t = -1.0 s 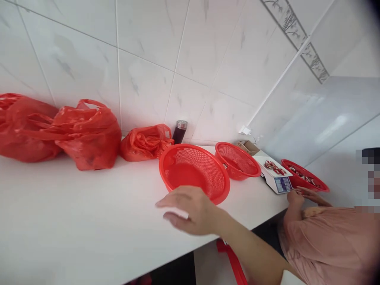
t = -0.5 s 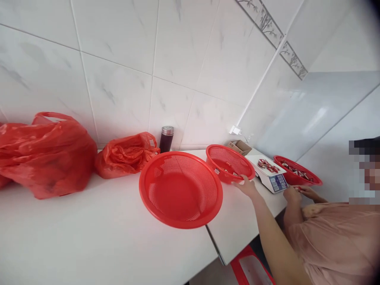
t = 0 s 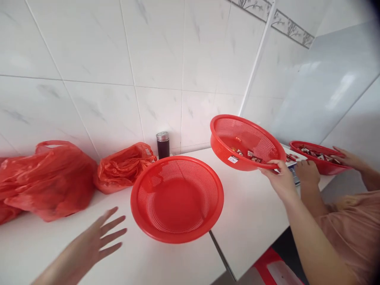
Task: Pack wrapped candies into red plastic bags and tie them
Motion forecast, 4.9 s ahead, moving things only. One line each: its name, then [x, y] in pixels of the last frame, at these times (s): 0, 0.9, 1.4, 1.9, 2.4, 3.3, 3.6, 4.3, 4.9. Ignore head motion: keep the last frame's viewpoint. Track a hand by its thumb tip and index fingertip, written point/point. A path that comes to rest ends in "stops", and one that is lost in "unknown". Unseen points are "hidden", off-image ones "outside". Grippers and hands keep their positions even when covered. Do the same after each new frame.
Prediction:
red plastic colander basket: [246, 145] [212, 172] [188, 192] [185, 181] stops
red plastic bag: hidden hidden [119, 162] [116, 223] [107, 248] [105, 245] [104, 242] outside [105, 263]
left hand: [115, 210]/[124, 207] [120, 178]/[121, 173] [104, 150]/[104, 157] [80, 228]/[85, 240] [29, 274]/[34, 268] [48, 281]/[55, 269] [80, 274]/[83, 275] unknown

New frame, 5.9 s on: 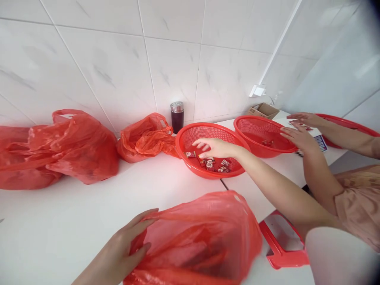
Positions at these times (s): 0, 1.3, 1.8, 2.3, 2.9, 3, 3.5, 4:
red plastic bag: [196, 241] [186, 210] [181, 208] [179, 206] [181, 206] [180, 210] [177, 211] [174, 211]
handful of wrapped candies: [208, 163] [189, 195] [184, 199] [178, 205] stops
handful of dark red wrapped candies: [224, 166] [224, 166] [224, 166] [220, 167] [192, 159] [174, 194] [165, 217] [165, 217]
left hand: [145, 243]/[162, 214] [159, 212]/[156, 188] [152, 206]/[150, 189] [143, 217]/[132, 198] [137, 218]/[137, 214] [139, 217]/[140, 219] [130, 219]/[131, 226] [122, 227]/[122, 231]
right hand: [203, 159]/[193, 148] [193, 191]/[191, 191] unknown

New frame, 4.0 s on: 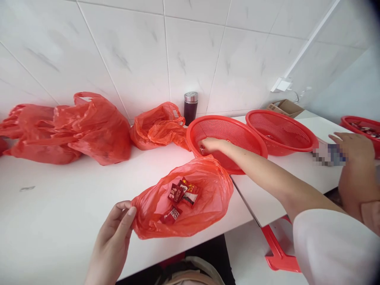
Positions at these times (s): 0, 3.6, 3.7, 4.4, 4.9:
red plastic bag: [183, 199] hidden hidden [141, 215] [128, 251]

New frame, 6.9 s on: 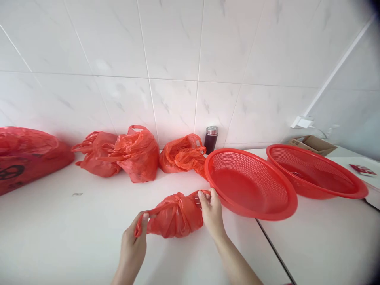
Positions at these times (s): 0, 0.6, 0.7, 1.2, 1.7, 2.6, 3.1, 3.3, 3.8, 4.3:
red plastic bag: [176, 215] [174, 216] [174, 217] [174, 212] [173, 210] [174, 216] [172, 216] [170, 221] [166, 230] [177, 235]
left hand: [147, 212]/[154, 215] [154, 200]/[158, 208] [154, 200]/[157, 210] [158, 197]/[160, 200] [158, 196]/[160, 196] [162, 194]/[163, 194] [158, 193]/[157, 196] [153, 193]/[153, 196] [145, 193]/[146, 202] [174, 220]/[184, 216]
right hand: [199, 191]/[203, 199] [184, 199]/[189, 199] [184, 199]/[189, 198] [188, 198]/[188, 195] [187, 198]/[187, 197] [186, 196]/[187, 198] [184, 198]/[189, 204] [188, 208]/[197, 221] [200, 224]/[208, 239] [199, 208]/[198, 215]

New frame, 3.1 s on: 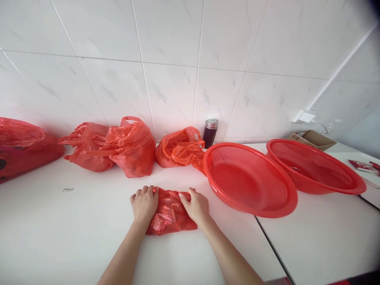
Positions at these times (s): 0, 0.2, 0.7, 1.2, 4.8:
red plastic colander basket: [250, 180] [250, 180] [250, 180] [250, 180] [286, 170]
red plastic colander basket: [315, 167] [315, 167] [315, 167] [315, 167] [323, 143]
red plastic bag: [170, 212] [167, 218] [164, 230] [176, 240] hidden
left hand: [156, 189]/[155, 192] [150, 189]/[151, 192] [142, 189]/[143, 198] [171, 218]/[182, 213] [245, 195]/[231, 178]
right hand: [183, 194]/[188, 200] [187, 205]/[195, 217] [199, 222]/[207, 237] [199, 207]/[197, 214] [363, 192]/[376, 191]

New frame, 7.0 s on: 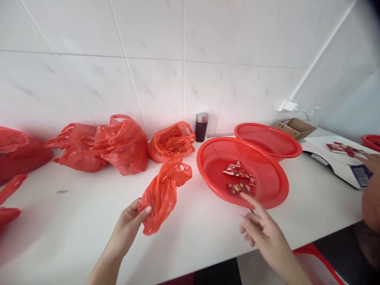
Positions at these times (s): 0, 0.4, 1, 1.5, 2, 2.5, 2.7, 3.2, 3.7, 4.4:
red plastic bag: [162, 192] [156, 239] [144, 230] [176, 238] [187, 216] [165, 225] [172, 224] [182, 253] [188, 243] [195, 229]
handful of red and white wrapped candies: [237, 171] [237, 171] [237, 171] [237, 171] [237, 171] [237, 171] [237, 171] [237, 171] [236, 172] [190, 212]
left hand: [151, 205]/[155, 204] [140, 246]/[144, 253] [110, 226]/[112, 224] [138, 225]/[132, 222] [158, 221]/[154, 226] [134, 235]/[121, 224] [159, 225]/[164, 219] [145, 245]/[154, 220] unknown
right hand: [241, 214]/[240, 195] [179, 226]/[177, 216] [195, 230]/[190, 228] [178, 219]/[177, 223] [144, 273]/[148, 251] [194, 232]/[179, 202] [196, 241]/[177, 212] [212, 247]/[189, 220] [238, 181]/[230, 172] [185, 223]/[186, 212]

